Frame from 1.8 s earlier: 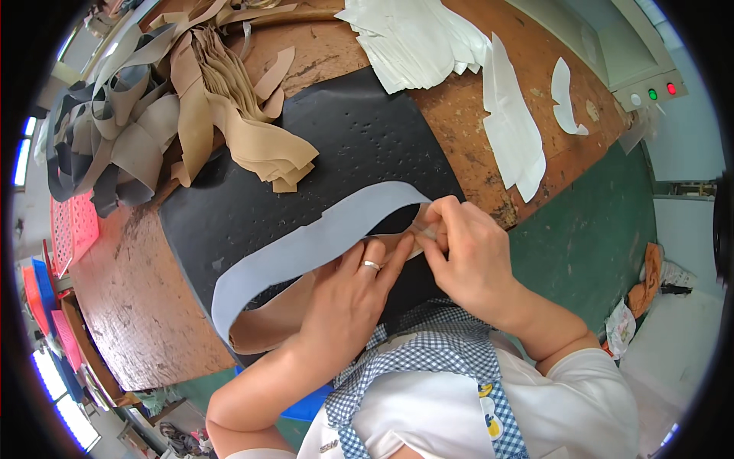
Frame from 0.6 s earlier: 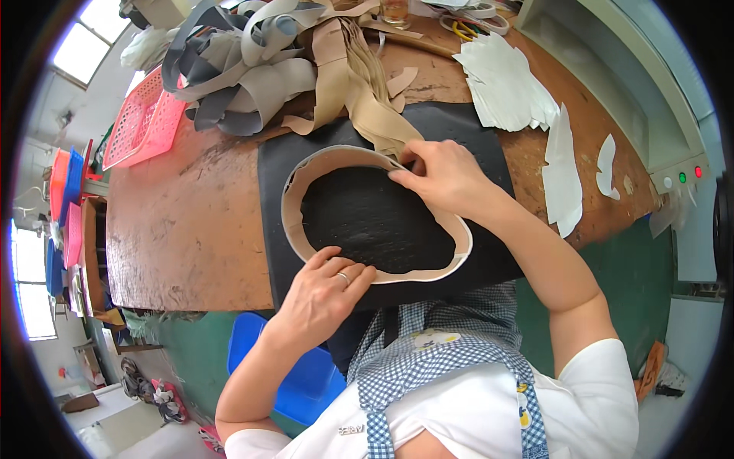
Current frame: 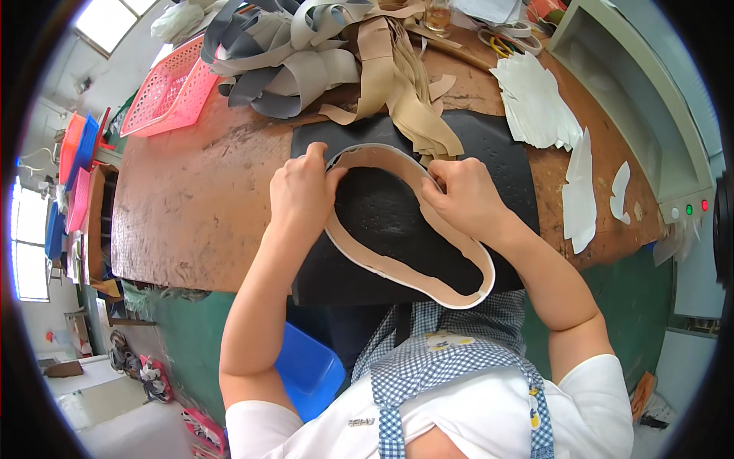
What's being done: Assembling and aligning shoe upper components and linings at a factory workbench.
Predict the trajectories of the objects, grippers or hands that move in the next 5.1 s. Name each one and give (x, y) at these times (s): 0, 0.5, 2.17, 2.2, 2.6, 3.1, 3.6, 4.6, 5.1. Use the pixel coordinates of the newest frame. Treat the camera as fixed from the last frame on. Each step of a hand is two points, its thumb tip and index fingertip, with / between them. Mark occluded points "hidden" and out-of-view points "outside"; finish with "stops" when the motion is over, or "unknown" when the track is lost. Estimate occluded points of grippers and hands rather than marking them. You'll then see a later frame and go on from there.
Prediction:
light blue shoe upper loop with tan lining: (407, 224) (406, 248) (454, 230) (454, 230) (453, 234) (441, 215) (480, 222) (488, 209) (488, 215)
left hand: (336, 170)/(323, 156) (363, 175)/(359, 173) (390, 284)/(392, 288) (389, 284)/(392, 288) (383, 279)/(379, 289) (391, 304)/(399, 283) (421, 286)/(435, 268) (447, 260)/(456, 244) (451, 231)/(449, 243)
right hand: (428, 181)/(439, 187) (378, 174)/(393, 170) (420, 291)/(411, 273) (418, 293)/(408, 275) (413, 301)/(407, 285) (442, 251)/(443, 245) (505, 232)/(508, 223) (475, 251)/(482, 232) (488, 271)/(487, 258)

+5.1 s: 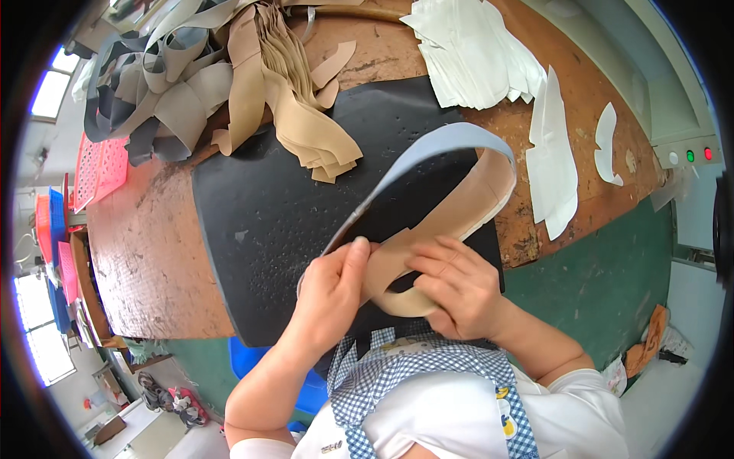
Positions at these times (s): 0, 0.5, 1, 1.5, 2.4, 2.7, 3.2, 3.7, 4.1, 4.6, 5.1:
light blue shoe upper loop with tan lining: (419, 218) (418, 211) (413, 209) (405, 207) (387, 236) (393, 248) (396, 270) (387, 268) (398, 276) (398, 281) (278, 283)
left hand: (370, 251)/(378, 259) (391, 266)/(382, 265) (380, 257)/(369, 259) (367, 266)/(362, 281) (340, 297)/(342, 300) (335, 314)/(331, 309) (332, 316)/(331, 315) (326, 314)/(330, 313) (332, 318)/(330, 317) (320, 331)/(315, 322) (316, 338)/(318, 322)
right hand: (424, 295)/(422, 277) (421, 276)/(416, 239) (409, 293)/(406, 244) (399, 305)/(398, 250) (383, 323)/(375, 274) (383, 327)/(377, 284) (372, 335)/(369, 302) (366, 342)/(357, 305) (369, 344)/(356, 309) (362, 346)/(339, 314) (364, 326)/(337, 309)

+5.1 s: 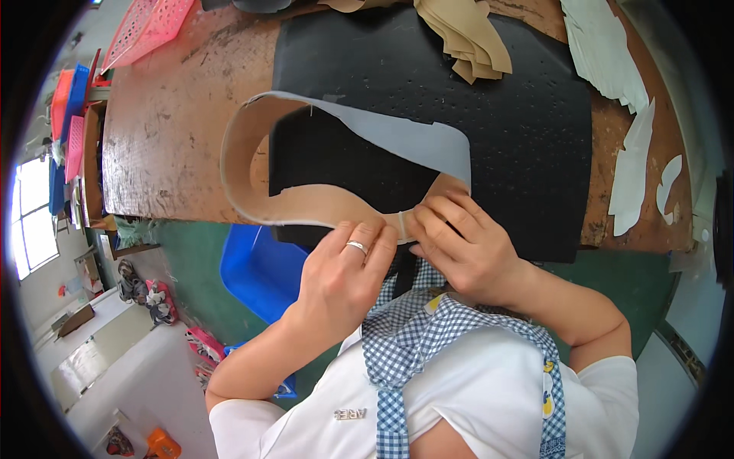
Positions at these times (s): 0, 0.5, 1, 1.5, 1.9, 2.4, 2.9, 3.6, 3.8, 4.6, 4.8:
light blue shoe upper loop with tan lining: (350, 172) (359, 152) (356, 161) (357, 157) (361, 159) (384, 151) (364, 162) (331, 172) (336, 176) (348, 174) (349, 169)
left hand: (374, 251)/(390, 231) (392, 249)/(399, 233) (373, 239)/(357, 214) (384, 241)/(386, 226) (307, 214)/(306, 209) (354, 210)/(362, 202) (237, 202)/(251, 175) (172, 286)/(220, 215) (343, 262)/(305, 186) (370, 240)/(362, 206) (381, 233)/(356, 203)
right hand: (428, 253)/(412, 222) (433, 254)/(419, 236) (429, 253)/(416, 236) (428, 253)/(414, 233) (429, 249)/(412, 231) (448, 230)/(448, 204) (439, 221)/(431, 203) (391, 201)/(372, 183) (384, 224)/(368, 179) (385, 206)/(386, 175) (372, 207)/(378, 191)

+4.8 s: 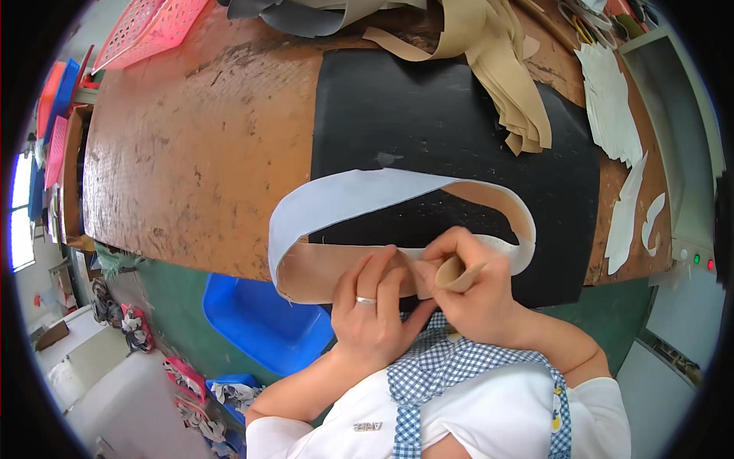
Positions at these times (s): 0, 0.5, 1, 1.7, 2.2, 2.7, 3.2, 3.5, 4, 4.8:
light blue shoe upper loop with tan lining: (393, 229) (394, 281) (398, 263) (397, 279) (406, 302) (406, 300) (403, 304) (408, 302) (407, 302) (438, 252)
left hand: (417, 290)/(403, 266) (378, 299)/(371, 272) (382, 301)/(388, 278) (384, 282)/(386, 258) (387, 294)/(414, 258) (379, 294)/(405, 260) (371, 298)/(406, 267) (381, 292)/(422, 252) (407, 289)/(388, 280) (410, 310)/(428, 265)
right hand: (421, 271)/(429, 257) (410, 316)/(402, 251) (443, 264)/(440, 224) (421, 267)/(440, 253) (466, 260)/(462, 249) (455, 255)/(471, 262) (454, 258)/(467, 264) (457, 255)/(469, 261) (460, 248)/(473, 259) (490, 248)/(494, 239)

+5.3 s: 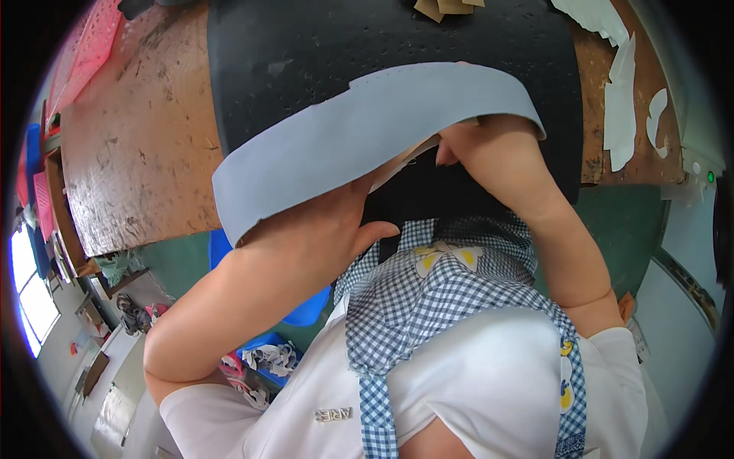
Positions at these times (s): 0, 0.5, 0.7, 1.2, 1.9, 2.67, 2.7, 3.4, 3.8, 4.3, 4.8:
light blue shoe upper loop with tan lining: (373, 132) (394, 205) (383, 170) (373, 134) (379, 127) (400, 123) (403, 124) (404, 106) (403, 108) (406, 106) (405, 97)
left hand: (366, 235)/(372, 148) (404, 194)/(390, 136) (400, 227)/(388, 169) (411, 214)/(386, 139) (409, 207)/(427, 119) (444, 214)/(470, 126) (449, 215)/(477, 128) (457, 207)/(489, 118) (466, 197)/(504, 114) (483, 204)/(520, 118) (504, 186)/(520, 100)
right hand: (433, 117)/(430, 115) (448, 150)/(447, 122) (459, 138)/(465, 126) (455, 118)/(455, 108) (482, 124)/(490, 122) (504, 124)/(511, 123) (508, 124)/(514, 124) (515, 115)/(522, 121) (518, 114)/(528, 129) (522, 112)/(546, 133) (541, 100)/(546, 99)

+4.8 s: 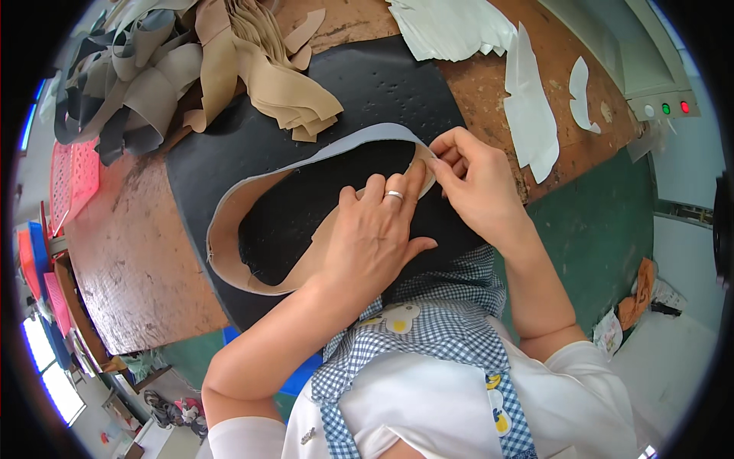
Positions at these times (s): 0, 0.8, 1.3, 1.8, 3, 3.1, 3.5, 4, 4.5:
light blue shoe upper loop with tan lining: (318, 207) (287, 245) (303, 254) (305, 252) (296, 252) (294, 252) stops
left hand: (426, 246)/(412, 169) (376, 282)/(376, 261) (384, 289)/(390, 272) (352, 260)/(347, 256) (379, 277)/(370, 270) (373, 273)/(370, 268) (365, 271)/(353, 264) (379, 279)/(378, 275) (383, 281)/(382, 275)
right hand: (432, 159)/(439, 155) (417, 253)/(411, 245) (424, 269)/(409, 261) (419, 269)/(405, 264) (411, 271)/(408, 270) (409, 271)/(408, 270) (409, 271)/(402, 270) (408, 273)/(401, 273) (404, 273)/(407, 274)

